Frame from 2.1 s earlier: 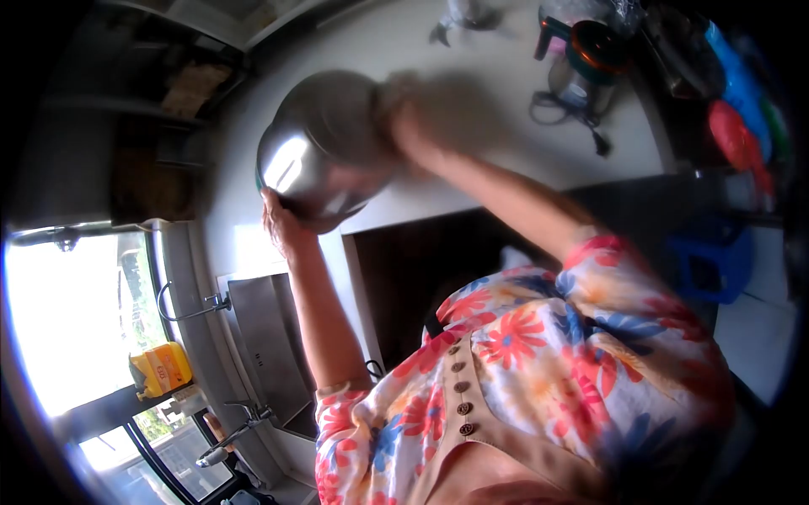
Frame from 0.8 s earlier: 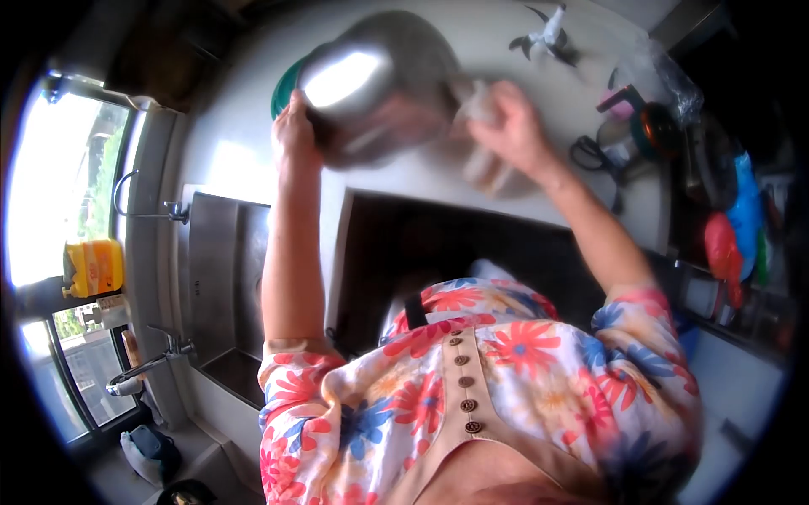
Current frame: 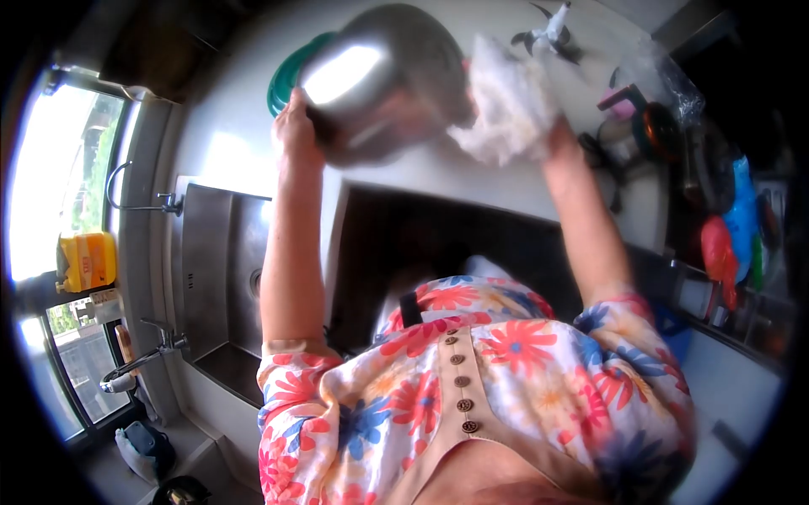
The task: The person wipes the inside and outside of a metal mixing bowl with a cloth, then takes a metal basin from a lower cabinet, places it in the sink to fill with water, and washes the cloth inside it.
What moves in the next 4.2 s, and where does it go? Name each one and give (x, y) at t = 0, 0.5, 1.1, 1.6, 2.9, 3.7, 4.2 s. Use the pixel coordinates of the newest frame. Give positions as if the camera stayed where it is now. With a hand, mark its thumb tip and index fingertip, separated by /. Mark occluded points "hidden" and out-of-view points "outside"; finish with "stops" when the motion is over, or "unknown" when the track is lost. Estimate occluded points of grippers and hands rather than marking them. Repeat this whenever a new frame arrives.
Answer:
large steel mixing bowl: (382, 85) (373, 87) (383, 88) (399, 89) (391, 88) stops
white cloth: (508, 101) (435, 107) (437, 113) (466, 116) (462, 126) (503, 63) (462, 105)
left hand: (294, 89)/(310, 90) (297, 90)/(312, 94) (308, 85)/(325, 83) (320, 83)/(337, 82) (308, 89)/(322, 91) (309, 86)/(323, 87) (301, 89)/(322, 87)
right hand: (528, 75)/(481, 64) (441, 68)/(424, 65) (432, 78)/(438, 66) (455, 84)/(465, 83) (457, 110)/(457, 108) (520, 57)/(509, 48) (455, 115)/(450, 85)

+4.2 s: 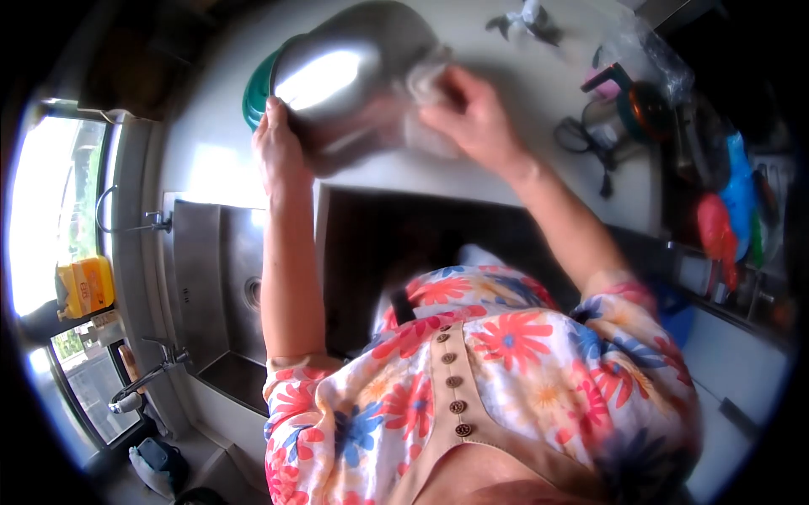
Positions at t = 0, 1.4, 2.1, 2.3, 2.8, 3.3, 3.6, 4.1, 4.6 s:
large steel mixing bowl: (356, 86) (386, 88) (405, 81) (413, 74) (387, 78) (374, 95) (372, 116) (412, 99) (387, 117)
white cloth: (430, 104) (374, 37) (458, 26) (421, 43) (439, 40) (467, 81) (443, 82) (476, 79) (401, 57)
left hand: (267, 102)/(290, 97) (336, 48)/(344, 54) (343, 27)/(356, 63) (337, 29)/(361, 51) (309, 83)/(331, 74) (279, 93)/(285, 85) (337, 43)/(330, 51) (347, 62)/(344, 77) (318, 71)/(318, 100)
right hand: (423, 115)/(417, 84) (382, 42)/outside (371, 7)/outside outside (375, 11)/(383, 8) (425, 34)/(415, 47) (391, 38)/(391, 52) (428, 22)/(422, 36) (371, 41)/(397, 43)

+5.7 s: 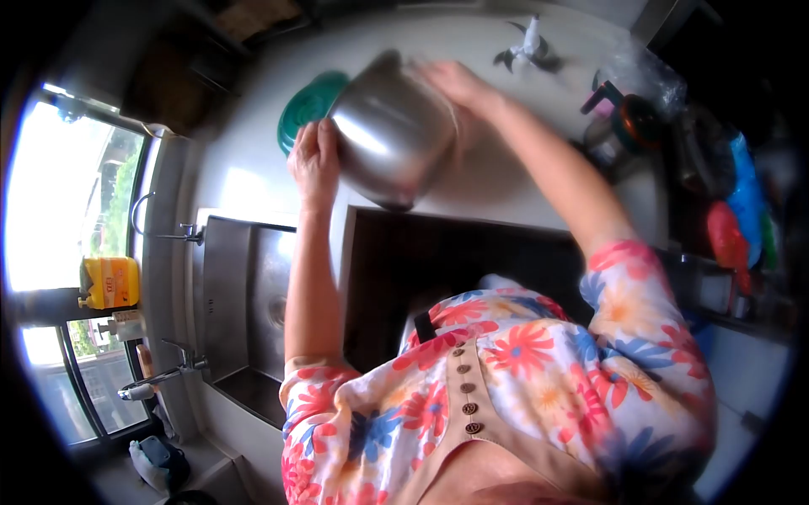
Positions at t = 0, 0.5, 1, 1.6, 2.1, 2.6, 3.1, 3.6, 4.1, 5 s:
large steel mixing bowl: (392, 131) (383, 137) (382, 134) (385, 134) (360, 134) (351, 133) (352, 115) (348, 119) (361, 94) (450, 106)
white cloth: (442, 98) (412, 100) (463, 72) (430, 110) (398, 124) (428, 96) (388, 82) (426, 98) (409, 197) (481, 247)
left hand: (323, 122)/(332, 125) (333, 88)/(330, 112) (308, 137)/(321, 142) (313, 139)/(316, 130) (308, 122)/(313, 126) (285, 137)/(301, 131) (293, 107)/(310, 112) (279, 115)/(294, 113) (309, 91)/(323, 96) (469, 164)/(462, 144)
right hand: (417, 70)/(412, 84) (393, 87)/(396, 90) (486, 56)/(461, 57) (436, 43)/(445, 29) (378, 87)/(376, 77) (419, 65)/(412, 81) (345, 115)/(343, 87) (428, 69)/(415, 76) (426, 146)/(405, 161) (491, 207)/(471, 222)

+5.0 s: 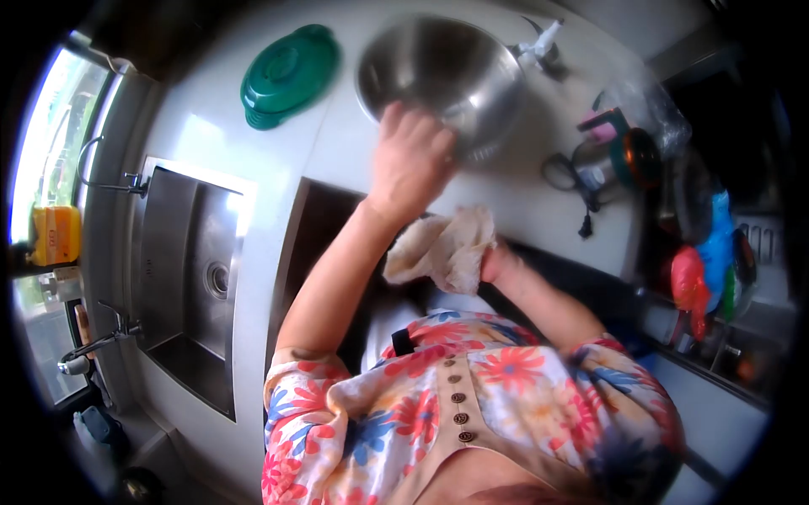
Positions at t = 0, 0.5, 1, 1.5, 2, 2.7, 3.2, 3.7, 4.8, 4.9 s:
large steel mixing bowl: (440, 88) (455, 79) (455, 79) (455, 79) (455, 79) (440, 79) (457, 69) (481, 75) stops
white cloth: (442, 250) (385, 288) (364, 331) (523, 218) (536, 129) (486, 150) (429, 124) hidden hidden hidden
left hand: (452, 160)/(451, 136) (370, 287)/(353, 254) (348, 320)/(356, 314) (378, 189)/(389, 205) (465, 116)/(474, 140) (365, 119)/(372, 117) (356, 98)/(331, 57) (394, 91)/(359, 47) (394, 100)/(363, 49) (385, 90)/(357, 45)
right hand: (462, 209)/(436, 221) (386, 252)/(367, 269) (362, 318)/(361, 317) (564, 201)/(556, 182) (548, 98)/(541, 95) (515, 120)/(508, 115) (414, 148)/(403, 132) (411, 135)/(407, 111) (426, 135)/(416, 123) (463, 126)/(458, 117)

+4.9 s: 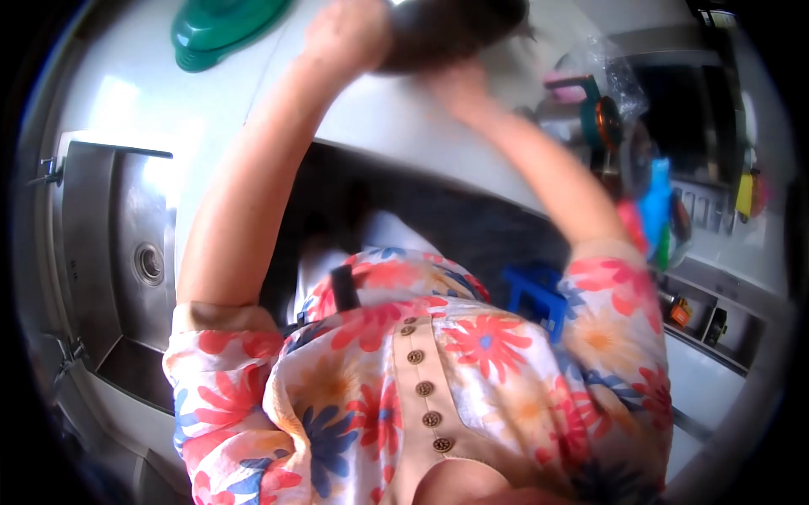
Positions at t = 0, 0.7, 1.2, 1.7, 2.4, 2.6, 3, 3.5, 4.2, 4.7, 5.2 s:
large steel mixing bowl: (451, 28) (413, 15) outside stops
white cloth: hidden (503, 133) (485, 112) (445, 142) (352, 223) (336, 234) (315, 250) (292, 266) (279, 268) (293, 298) (362, 218)
round metal basin: hidden hidden hidden hidden hidden hidden hidden hidden hidden (396, 239) (446, 254)
cabinet door: hidden hidden hidden hidden (341, 172) (372, 164) (350, 163) (271, 221) (256, 224) (300, 211) (353, 161)
left hand: (366, 22)/outside (310, 13)/(300, 5) outside/(316, 17) outside/(307, 21) (342, 218)/(339, 214) (382, 198)/(375, 173) (385, 211)/(377, 195) (294, 271)/(281, 270) (274, 274)/(260, 268) (328, 279)/(314, 265) (391, 209)/(387, 202)
right hand: (435, 71)/(428, 61) (545, 121)/(532, 100) (516, 101)/(501, 80) (480, 127)/(463, 104) (391, 224)/(380, 210) (432, 235)/(425, 229) (414, 223)/(408, 220) (352, 164)/(349, 168) (359, 135)/(356, 139) (429, 254)/(431, 255) (490, 271)/(490, 273)

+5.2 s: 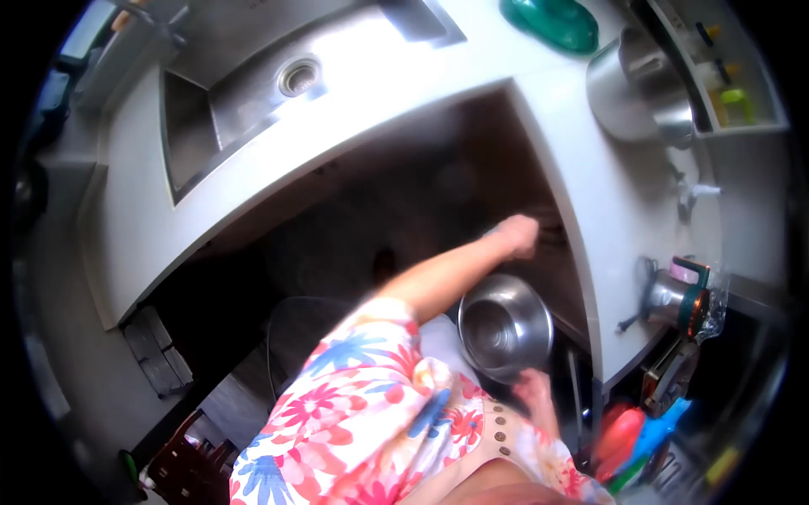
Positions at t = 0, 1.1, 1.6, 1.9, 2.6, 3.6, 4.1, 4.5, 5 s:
white cloth: (496, 232) (147, 97) (206, 83) (221, 82) (254, 100) (261, 103) (247, 106) (261, 103) (242, 92)
round metal basin: (504, 328) (265, 67) (268, 95) stops
chrome faucet lever: hidden (162, 24) (162, 24) (184, 15) hidden outside stops
left hand: (524, 246)/(523, 241) (128, 91)/(137, 74) (189, 78)/(199, 66) (201, 78)/(211, 67) (254, 98)/(258, 96) (238, 104)/(248, 105) (224, 101)/(241, 100) (221, 104)/(233, 105) (237, 104)/(251, 101)
right hand: (525, 371)/(523, 373) (279, 56)/(282, 61) (248, 4)/(243, 4) outside (234, 74)/(243, 78) (236, 81)/(249, 83) (229, 99)/(236, 96) (264, 73)/(272, 73) (212, 113)/(222, 110)

